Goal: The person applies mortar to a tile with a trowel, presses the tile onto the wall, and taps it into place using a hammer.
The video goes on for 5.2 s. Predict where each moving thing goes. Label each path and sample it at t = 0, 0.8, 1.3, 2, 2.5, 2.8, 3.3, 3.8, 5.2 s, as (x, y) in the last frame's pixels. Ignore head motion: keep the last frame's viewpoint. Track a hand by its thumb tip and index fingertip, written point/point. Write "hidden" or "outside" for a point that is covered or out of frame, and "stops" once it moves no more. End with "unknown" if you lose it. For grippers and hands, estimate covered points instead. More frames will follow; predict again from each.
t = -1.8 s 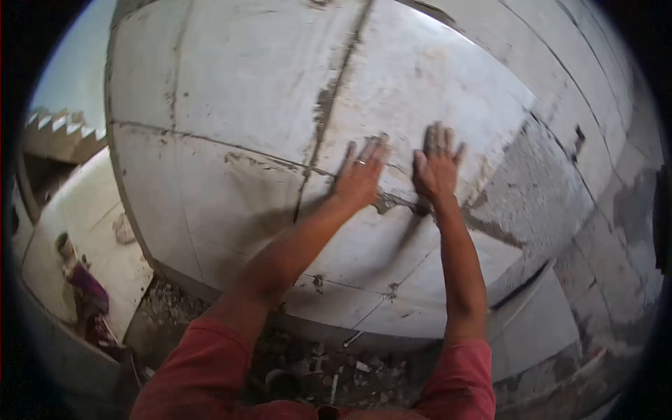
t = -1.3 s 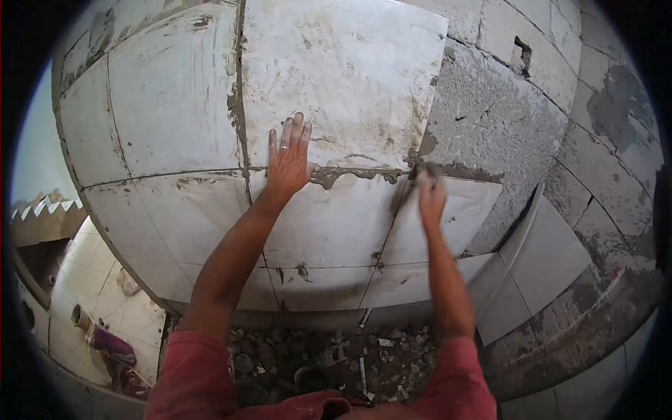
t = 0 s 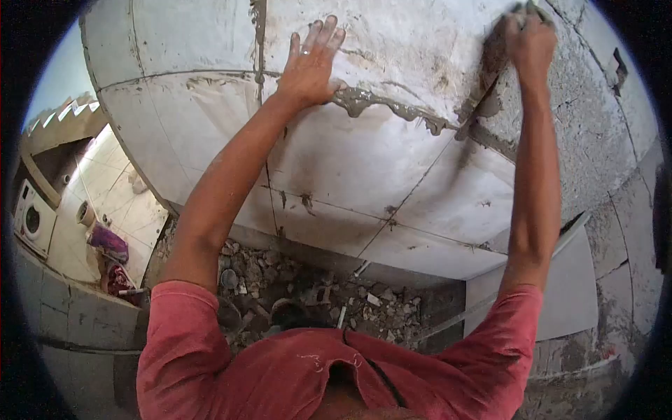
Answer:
wooden-handled hatchet hammer: hidden hidden hidden (262, 306) (262, 306) (262, 306) (260, 301) (258, 296) (323, 118)
large white mortar-smeared tile: (394, 37) (392, 19) (388, 50) hidden hidden hidden hidden hidden (392, 4)
left hand: (343, 81)/(341, 31) (273, 107)/(264, 95) (282, 88)/(276, 87) unknown
right hand: (504, 18)/(518, 16) (388, 80)/(375, 46) (390, 80)/(379, 49) unknown

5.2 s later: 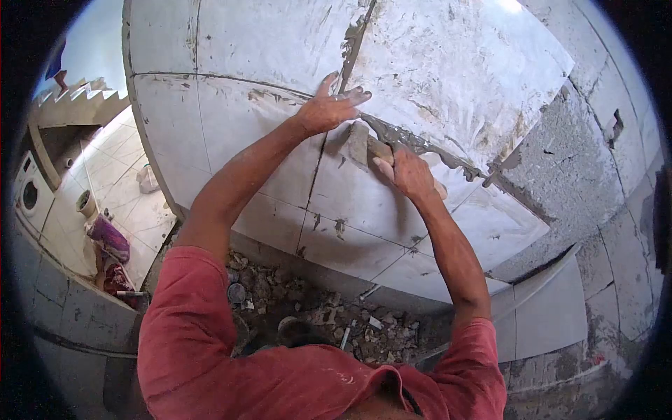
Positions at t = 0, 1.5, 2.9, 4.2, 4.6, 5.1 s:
wooden-handled hatchet hammer: (386, 156) (388, 149) (469, 80) (445, 93) (378, 135) (377, 139)
large white mortar-smeared tile: (462, 73) (463, 53) (455, 70) stops
right hand: (376, 163)/(395, 157) (387, 155)/(400, 143) (460, 84)/(475, 93) (443, 106)/(454, 99) (369, 145)/(390, 138) (368, 145)/(389, 136)

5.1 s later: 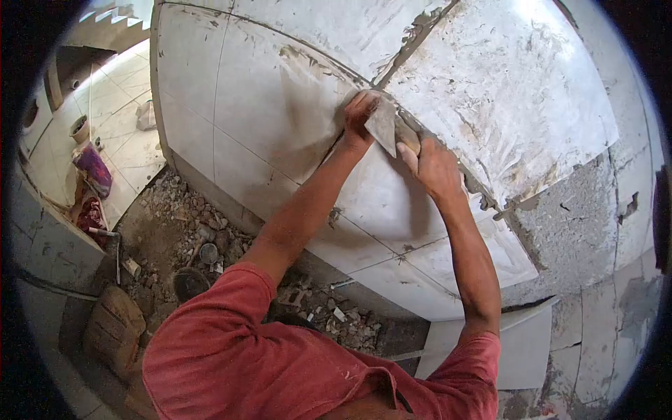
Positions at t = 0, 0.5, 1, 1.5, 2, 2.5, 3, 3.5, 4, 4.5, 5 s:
wooden-handled hatchet hammer: (408, 139) (408, 137) (413, 132) (415, 129) (418, 137) (406, 268) (536, 308) (597, 204) (601, 205) (603, 194) (509, 141)
left hand: (386, 106)/(388, 101) (388, 108)/(388, 101) (389, 106)/(387, 99) (383, 105)/(385, 100) (385, 105)/(386, 97) (383, 103)/(382, 93) (458, 9)/outside (457, 6)/outside (457, 6)/outside (460, 8)/outside (462, 13)/outside
right hand: (400, 144)/(423, 140) (400, 146)/(423, 147) (405, 143)/(427, 143) (410, 142)/(432, 142) (412, 142)/(435, 139) (402, 276)/(402, 274) (550, 320)/(550, 305) (606, 217)/(605, 206) (609, 218)/(605, 204) (594, 173)/(596, 164) (497, 112)/(504, 100)

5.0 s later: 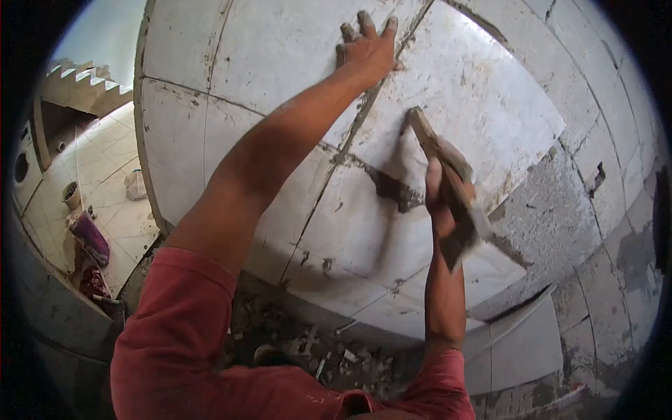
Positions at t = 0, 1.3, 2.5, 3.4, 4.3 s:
wooden-handled hatchet hammer: (449, 178) (418, 171) (417, 168) (390, 199) (428, 242)
left hand: (401, 70)/(393, 20) (377, 91)/(377, 31) unknown
right hand: (435, 159)/(440, 146) (402, 152)/(413, 135) (397, 133)/(412, 120) (375, 177)/(387, 164) (425, 221)/(435, 212)

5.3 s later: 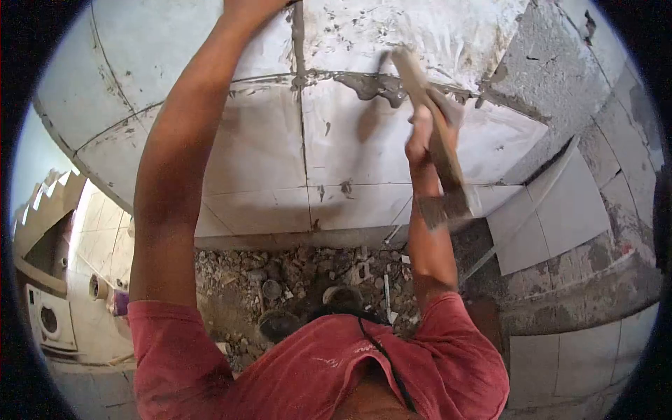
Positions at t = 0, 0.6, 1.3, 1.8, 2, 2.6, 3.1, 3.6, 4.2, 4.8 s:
wooden-handled hatchet hammer: (435, 134) (389, 107) (367, 69) (393, 45) (386, 60) (396, 92) (444, 121) (403, 116) (374, 99) (369, 96)
right hand: (417, 105)/(420, 90) (360, 80)/(365, 56) (336, 50)/(342, 25) (343, 12)/outside (352, 30)/(362, 6) (366, 69)/(378, 43) (420, 87)/(431, 70) (379, 84)/(388, 65) (339, 75)/(355, 44) (340, 77)/(349, 45)

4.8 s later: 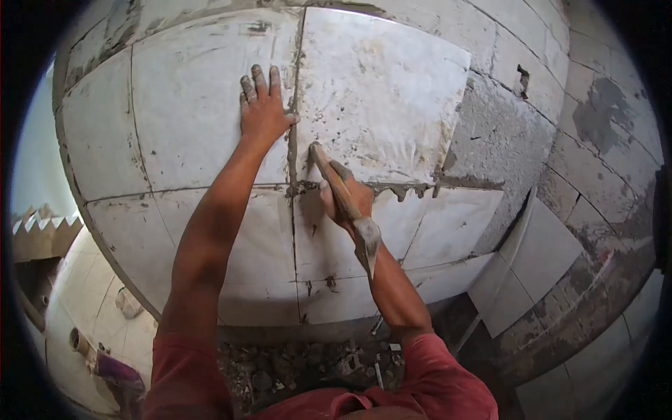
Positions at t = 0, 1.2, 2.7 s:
wooden-handled hatchet hammer: (345, 202) (434, 225) (351, 209)
left hand: (294, 118)/(273, 69) (291, 116)/(280, 88) (294, 173)/(276, 169)
right hand: (325, 188)/(330, 164) (419, 206)/(421, 194) (330, 193)/(332, 176)

